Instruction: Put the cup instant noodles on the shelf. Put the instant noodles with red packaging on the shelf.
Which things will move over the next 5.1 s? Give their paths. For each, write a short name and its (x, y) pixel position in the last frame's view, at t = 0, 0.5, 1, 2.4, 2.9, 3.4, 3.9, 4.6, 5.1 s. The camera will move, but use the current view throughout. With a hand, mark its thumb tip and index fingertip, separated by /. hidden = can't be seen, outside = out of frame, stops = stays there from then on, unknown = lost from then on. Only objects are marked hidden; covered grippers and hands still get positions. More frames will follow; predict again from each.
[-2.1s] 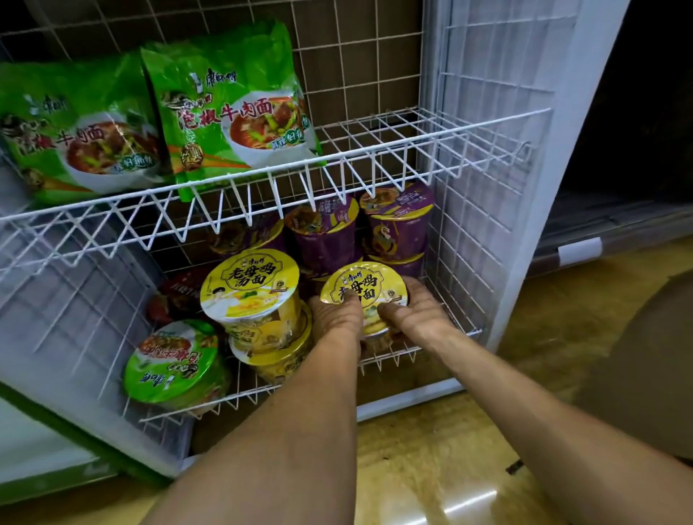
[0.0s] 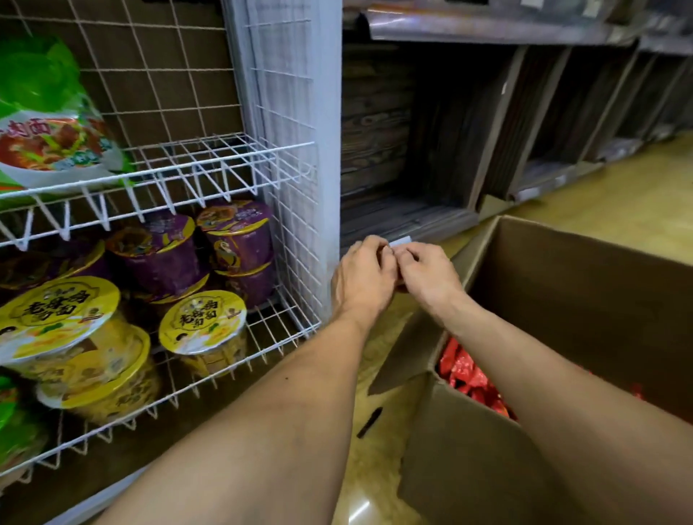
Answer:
red instant noodle packet: hidden (662, 405) (662, 405) (640, 404) (666, 365) (660, 333) (654, 314) (622, 319) (610, 323)
right hand: (395, 250)/(381, 258) (522, 264)/(510, 271) (584, 326)/(576, 331) (606, 406)/(595, 398) (625, 359)/(611, 355) (602, 327)/(601, 307) (594, 309)/(593, 306) (562, 304)/(558, 311) (567, 307)/(569, 315)

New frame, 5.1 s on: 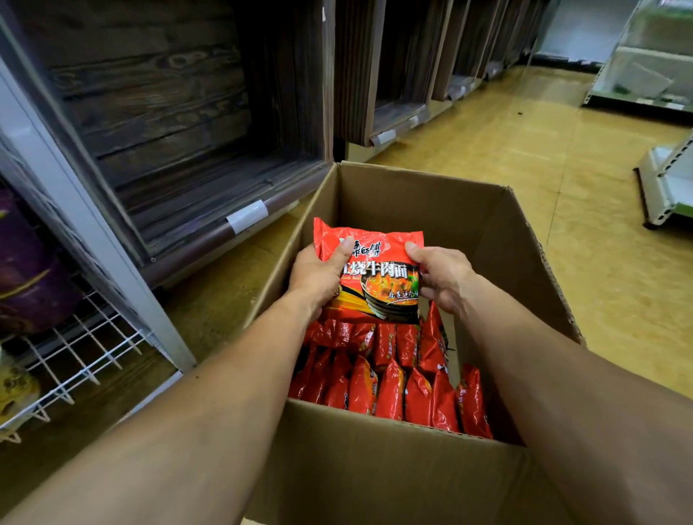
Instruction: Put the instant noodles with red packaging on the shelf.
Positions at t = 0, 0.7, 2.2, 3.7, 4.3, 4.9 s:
red instant noodle packet: (370, 275) (356, 281) (356, 290) (340, 256) (317, 252) hidden
red instant noodle packet: (432, 341) (428, 341) (430, 324) (392, 301) (379, 278) (374, 274)
left hand: (355, 237)/(351, 249) (348, 249)/(342, 257) (350, 253)/(345, 262) (375, 258)/(371, 261) (347, 242)/(352, 262) (334, 231)/(354, 267)
right hand: (401, 248)/(405, 255) (436, 332)/(416, 330) (429, 315)/(431, 321) (375, 237)/(383, 240) (411, 249)/(398, 269) (401, 250)/(389, 260)

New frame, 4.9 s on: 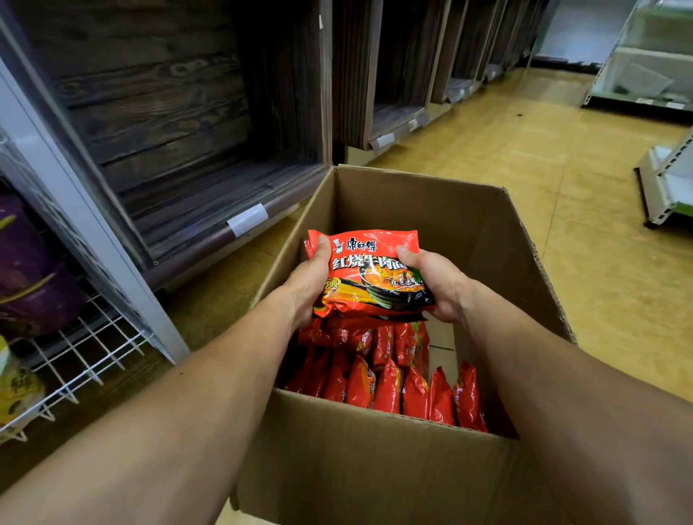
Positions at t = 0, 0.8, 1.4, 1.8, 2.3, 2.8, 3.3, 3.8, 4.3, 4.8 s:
red instant noodle packet: (368, 274) (364, 285) (377, 287) (420, 148) hidden hidden hidden hidden hidden hidden
left hand: (330, 233)/(350, 268) (351, 248)/(349, 273) (359, 277)/(353, 288) (372, 191)/(357, 238) unknown
right hand: (396, 251)/(385, 261) (381, 257)/(376, 277) (401, 283)/(403, 293) (445, 211)/(440, 237) unknown

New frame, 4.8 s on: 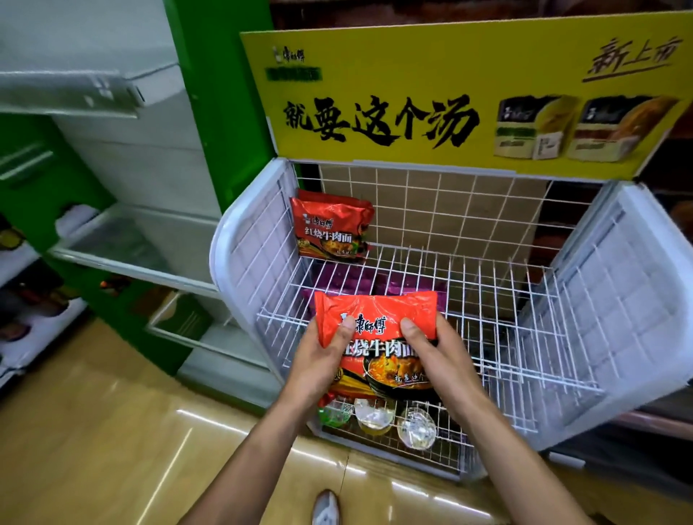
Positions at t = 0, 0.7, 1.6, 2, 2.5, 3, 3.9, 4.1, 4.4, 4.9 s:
red instant noodle packet: (377, 345) (338, 277) (337, 269) (340, 272) (335, 268) (328, 263) (319, 254) (319, 254) (319, 254) hidden
left hand: (357, 315)/(351, 309) (295, 230)/(294, 229) (296, 230)/(290, 228) (296, 232)/(284, 239) (309, 266)/(282, 246) (336, 288)/(323, 264) (494, 420)/(490, 386) (570, 477)/(570, 443) outside outside
right hand: (402, 319)/(402, 309) (333, 246)/(343, 232) (328, 250)/(334, 228) (328, 256)/(343, 236) (342, 270)/(358, 248) (359, 293)/(362, 277) (503, 421)/(505, 398) (575, 477)/(576, 453) outside outside

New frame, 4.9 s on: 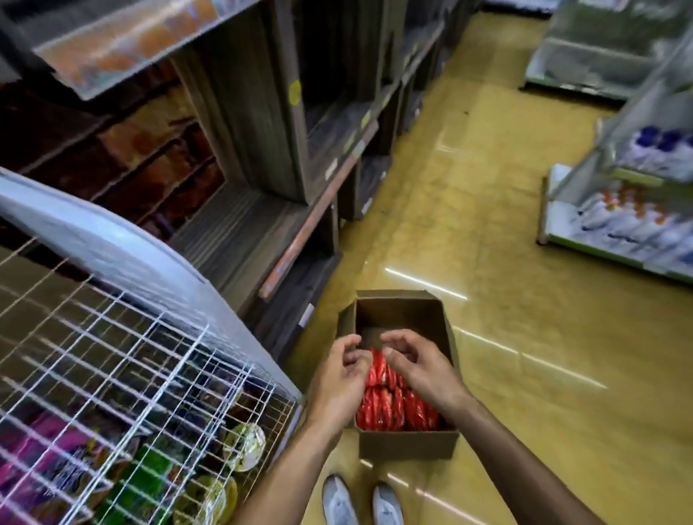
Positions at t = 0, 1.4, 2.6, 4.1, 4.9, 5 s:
red instant noodle packet: hidden (431, 386) (431, 410) (413, 378) (407, 370) (406, 369)
left hand: (367, 350)/(363, 333) (412, 402)/(412, 393) (410, 380)/(409, 371) (410, 371)/(404, 366) (395, 372)/(401, 353) (394, 383)/(403, 356)
right hand: (384, 350)/(378, 338) (419, 400)/(416, 394) (422, 386)/(425, 377) (417, 359)/(415, 357) (414, 354)/(415, 358) (417, 354)/(417, 351)

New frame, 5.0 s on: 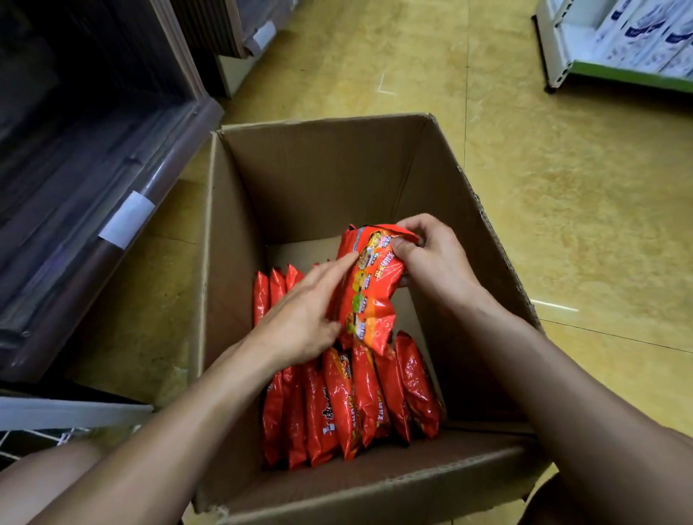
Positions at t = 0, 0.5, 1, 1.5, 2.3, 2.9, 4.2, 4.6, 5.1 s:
red instant noodle packet: (370, 287) (357, 280) (342, 277) (320, 274) (317, 264) (328, 259) (331, 235) hidden hidden
red instant noodle packet: (418, 384) (418, 384) (418, 384) (418, 384) (397, 363) (371, 300) (352, 294) (361, 286) (344, 262)
left hand: (343, 326)/(357, 250) (348, 281)/(346, 263) (309, 244)/(309, 243) (289, 242)/(283, 242) (289, 241)/(281, 234) (310, 242)/(308, 240) (299, 233)/(325, 251) (357, 247)/(335, 241) (313, 213)/(288, 200)
right hand: (394, 237)/(393, 229) (395, 234)/(385, 238) (377, 251)/(396, 255) (404, 294)/(390, 295) (378, 320)/(382, 319) (369, 245)/(378, 249) (389, 227)/(385, 238) (398, 237)/(391, 249) (363, 227)/(357, 235)

